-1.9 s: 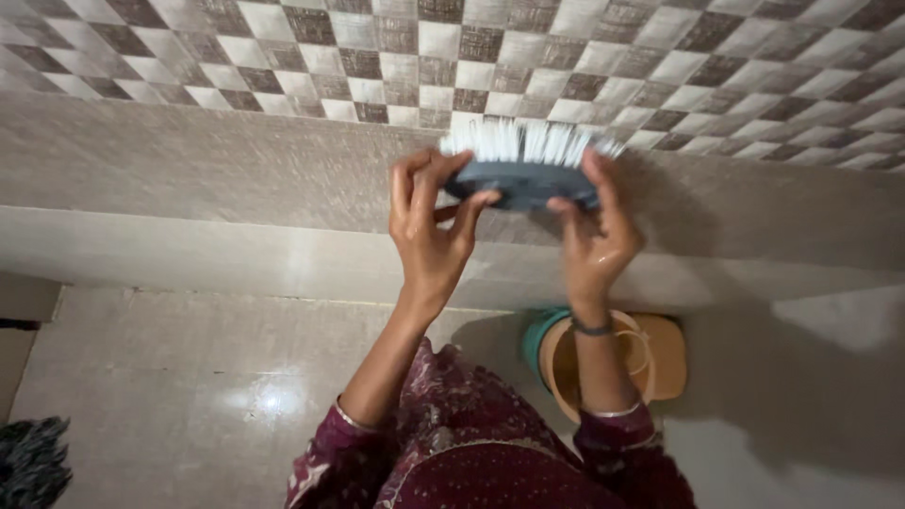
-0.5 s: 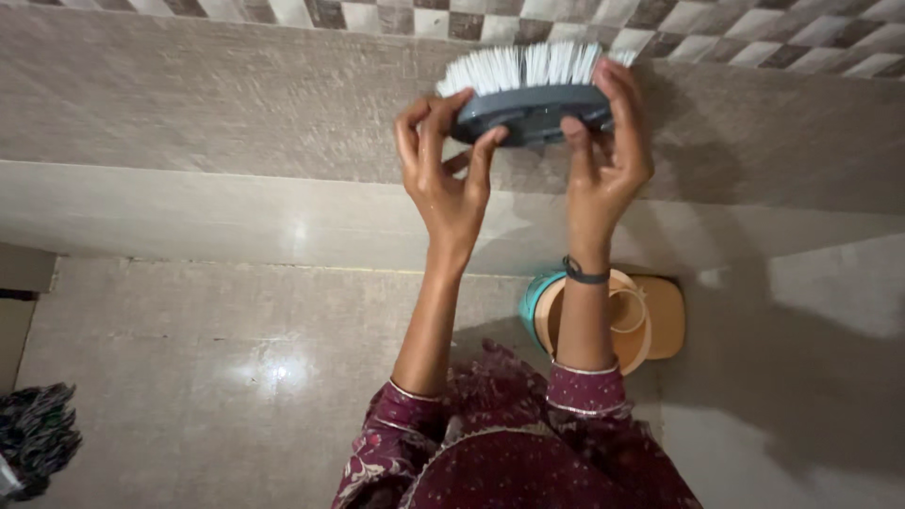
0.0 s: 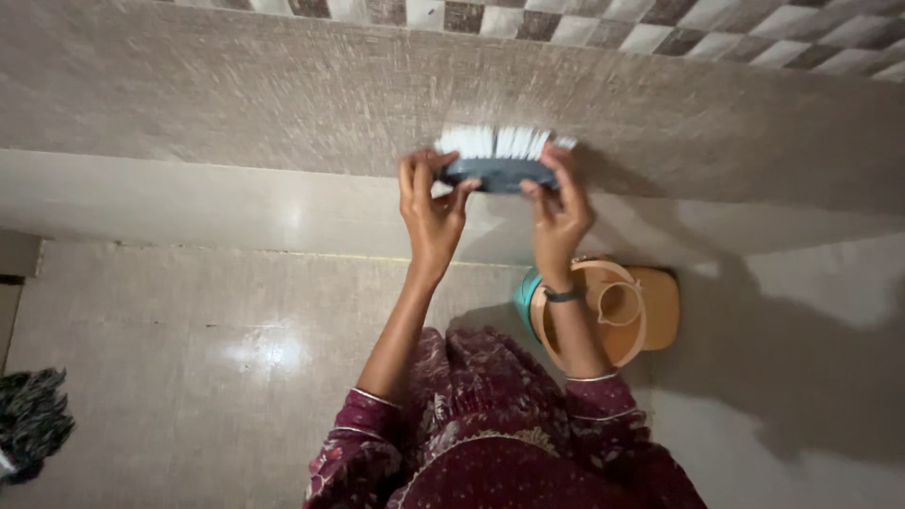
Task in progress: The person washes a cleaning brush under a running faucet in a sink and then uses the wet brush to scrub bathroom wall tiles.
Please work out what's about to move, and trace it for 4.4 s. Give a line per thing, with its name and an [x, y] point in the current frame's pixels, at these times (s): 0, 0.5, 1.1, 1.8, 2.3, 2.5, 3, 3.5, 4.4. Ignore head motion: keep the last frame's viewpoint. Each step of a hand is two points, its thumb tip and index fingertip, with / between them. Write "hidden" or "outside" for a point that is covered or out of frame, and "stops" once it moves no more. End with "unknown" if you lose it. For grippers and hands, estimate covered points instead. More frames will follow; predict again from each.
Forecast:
gray scrub brush with white bristles: [501, 161] [462, 146] [387, 112] [378, 118] [332, 11] [400, 124] [681, 30] [598, 85] [592, 37]
left hand: [476, 173]/[455, 148] [438, 161]/[418, 129] [349, 129]/[316, 87] [339, 136]/[311, 94] [287, 49]/outside [367, 138]/[336, 101] [624, 61]/outside [558, 110]/[541, 64] [540, 66]/[503, 1]
right hand: [524, 178]/[545, 151] [491, 168]/[510, 138] [425, 138]/[446, 96] [418, 142]/[435, 104] [380, 63]/[404, 2] [424, 149]/[441, 109] [704, 79]/[779, 11] [625, 126]/[683, 79] [632, 76]/[696, 11]

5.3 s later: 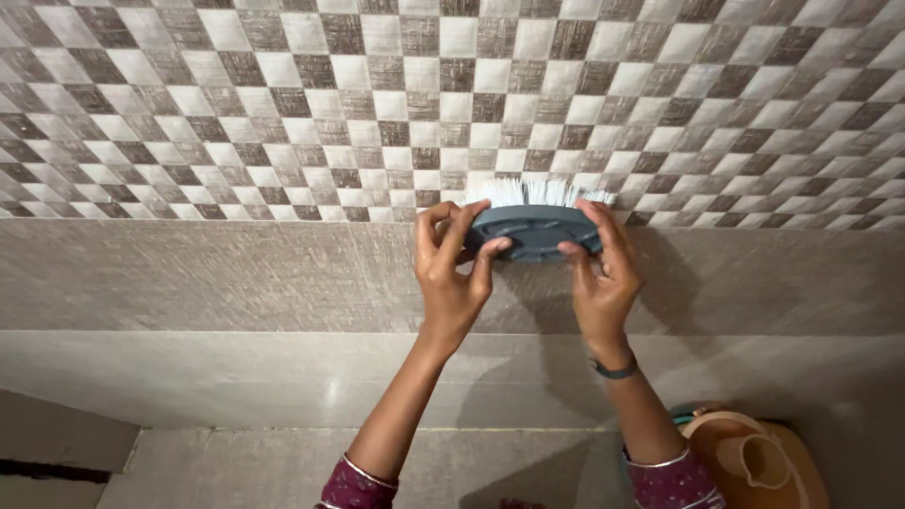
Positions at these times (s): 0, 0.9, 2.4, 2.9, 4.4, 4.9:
gray scrub brush with white bristles: [533, 222] [610, 140] [875, 9] [786, 115] [707, 261] [658, 279]
left hand: [508, 229]/[489, 197] [556, 164]/[542, 119] [784, 54]/outside [742, 125]/[717, 81] [683, 271]/[676, 241] [638, 290]/[631, 262]
right hand: [563, 235]/[589, 197] [645, 168]/[689, 121] outside [823, 133]/[861, 86] [727, 277]/[755, 251] [680, 298]/[696, 275]

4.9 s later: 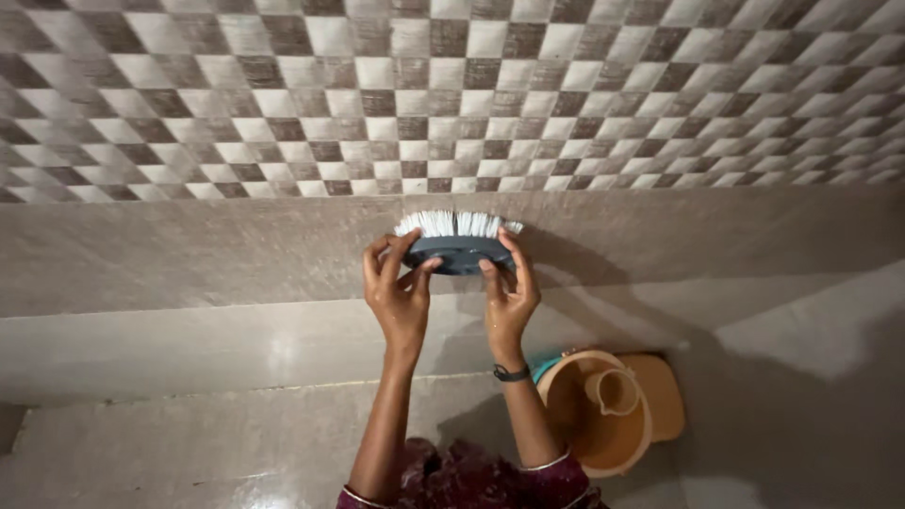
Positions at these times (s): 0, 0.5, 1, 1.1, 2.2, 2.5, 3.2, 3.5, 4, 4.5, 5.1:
gray scrub brush with white bristles: [457, 245] [187, 237] [162, 246] [165, 247] [300, 256] [213, 225] [168, 185] [197, 197] [230, 234] [197, 143] [252, 149]
left hand: [433, 258]/[417, 230] [150, 248]/[119, 223] [129, 258]/[97, 234] [133, 258]/[99, 235] [270, 269]/[238, 241] [181, 248]/[144, 222] [145, 212]/[98, 176] [160, 220]/[114, 188] [202, 245]/[165, 215] [158, 168]/[101, 127] [212, 170]/[157, 127]
right hand: [486, 261]/[502, 238] [237, 255]/[262, 228] [196, 275]/[228, 238] [196, 277]/[227, 238] [341, 273]/[354, 244] [260, 248]/[280, 207] [220, 219]/[236, 166] [249, 218]/[263, 165] [268, 252]/[297, 208] [253, 168]/[294, 120] [300, 165]/[338, 118]

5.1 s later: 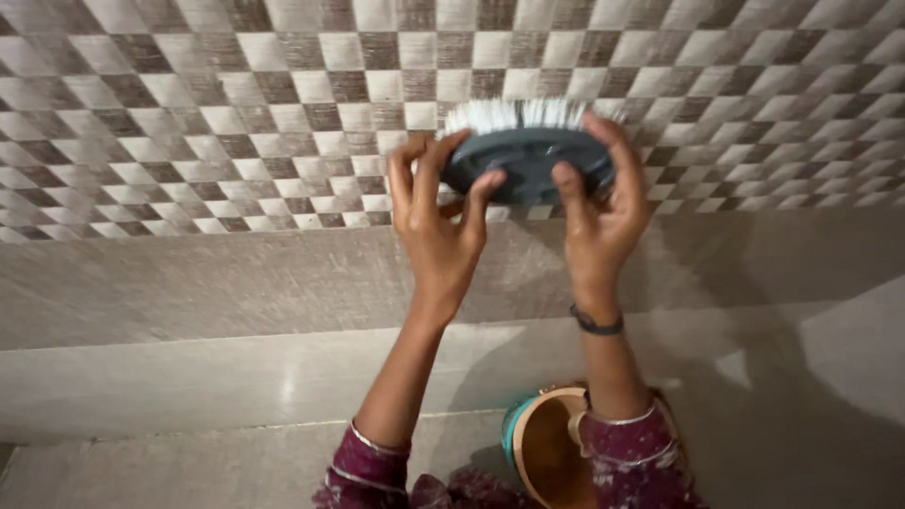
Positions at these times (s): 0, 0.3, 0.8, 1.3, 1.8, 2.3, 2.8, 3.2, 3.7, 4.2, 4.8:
gray scrub brush with white bristles: [527, 154] [527, 255] [547, 284] [537, 264] [554, 246] [668, 216] [788, 126] [748, 204] [750, 225] [838, 169] outside
left hand: [495, 172]/[467, 136] [512, 265]/[496, 240] [527, 300]/[511, 275] [524, 274]/[501, 253] [534, 255]/[514, 231] [655, 228]/[636, 196] [756, 148]/[740, 110] [723, 217]/[714, 186] [725, 235]/[726, 208] [810, 185]/[799, 153] [902, 137]/outside
right hand: [561, 167]/[593, 127] [549, 268]/[571, 244] [566, 299]/[584, 273] [558, 276]/[578, 251] [569, 258]/[600, 225] [682, 233]/[720, 197] [810, 149]/[867, 95] [761, 216]/[794, 180] [766, 237]/[792, 205] [858, 187]/[900, 147] outside

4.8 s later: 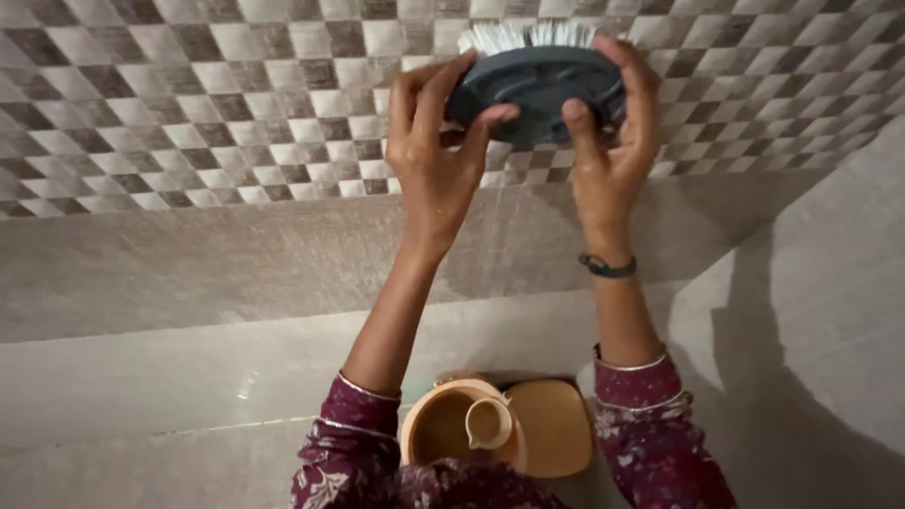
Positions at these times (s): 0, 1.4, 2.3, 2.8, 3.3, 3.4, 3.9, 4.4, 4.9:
gray scrub brush with white bristles: [534, 85] [569, 159] [557, 28] outside [823, 101] [843, 106] [276, 147] [538, 86] [794, 25]
left hand: [506, 107]/[470, 59] [511, 241]/[511, 211] [351, 204]/[314, 160] [277, 191]/[207, 150] [278, 189]/[173, 129] [277, 188]/[173, 128] [273, 192]/[158, 123] [271, 206]/[162, 125] [272, 205]/[169, 129]
right hand: [565, 121]/[604, 65] [516, 192]/[581, 142] [521, 63]/[579, 11] outside unknown

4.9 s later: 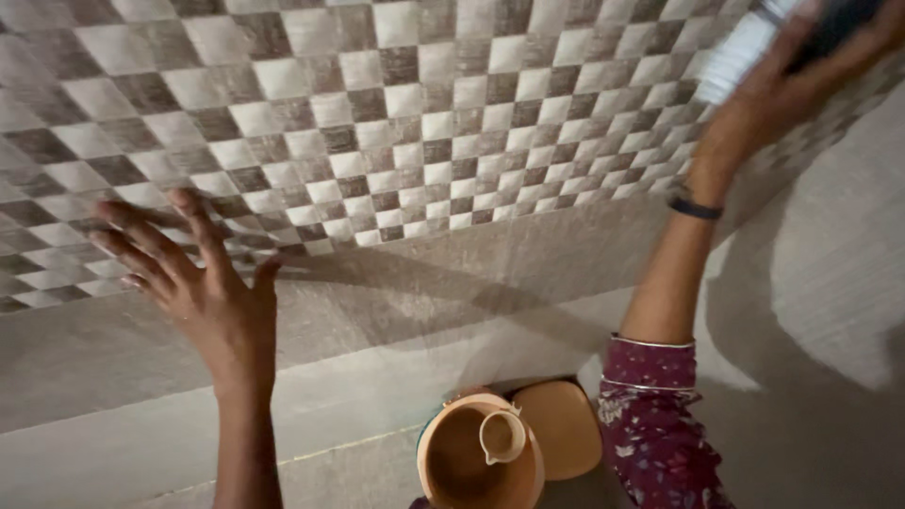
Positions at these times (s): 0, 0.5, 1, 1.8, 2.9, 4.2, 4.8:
gray scrub brush with white bristles: [785, 40] [295, 215] [759, 141] [495, 246] [372, 346] [554, 307] [463, 202]
left hand: [289, 259]/[189, 203] [291, 261]/[184, 203] [284, 262]/[190, 207] [283, 276]/[193, 218] [310, 352]/[269, 327] [550, 337]/[507, 334] [437, 229]/[393, 202]
right hand: [790, 34]/[880, 15] [303, 246]/[270, 240] [719, 170]/[771, 151] [485, 276]/[483, 267] [362, 375]/[375, 344] [579, 307]/[587, 265] [494, 226]/[534, 173]

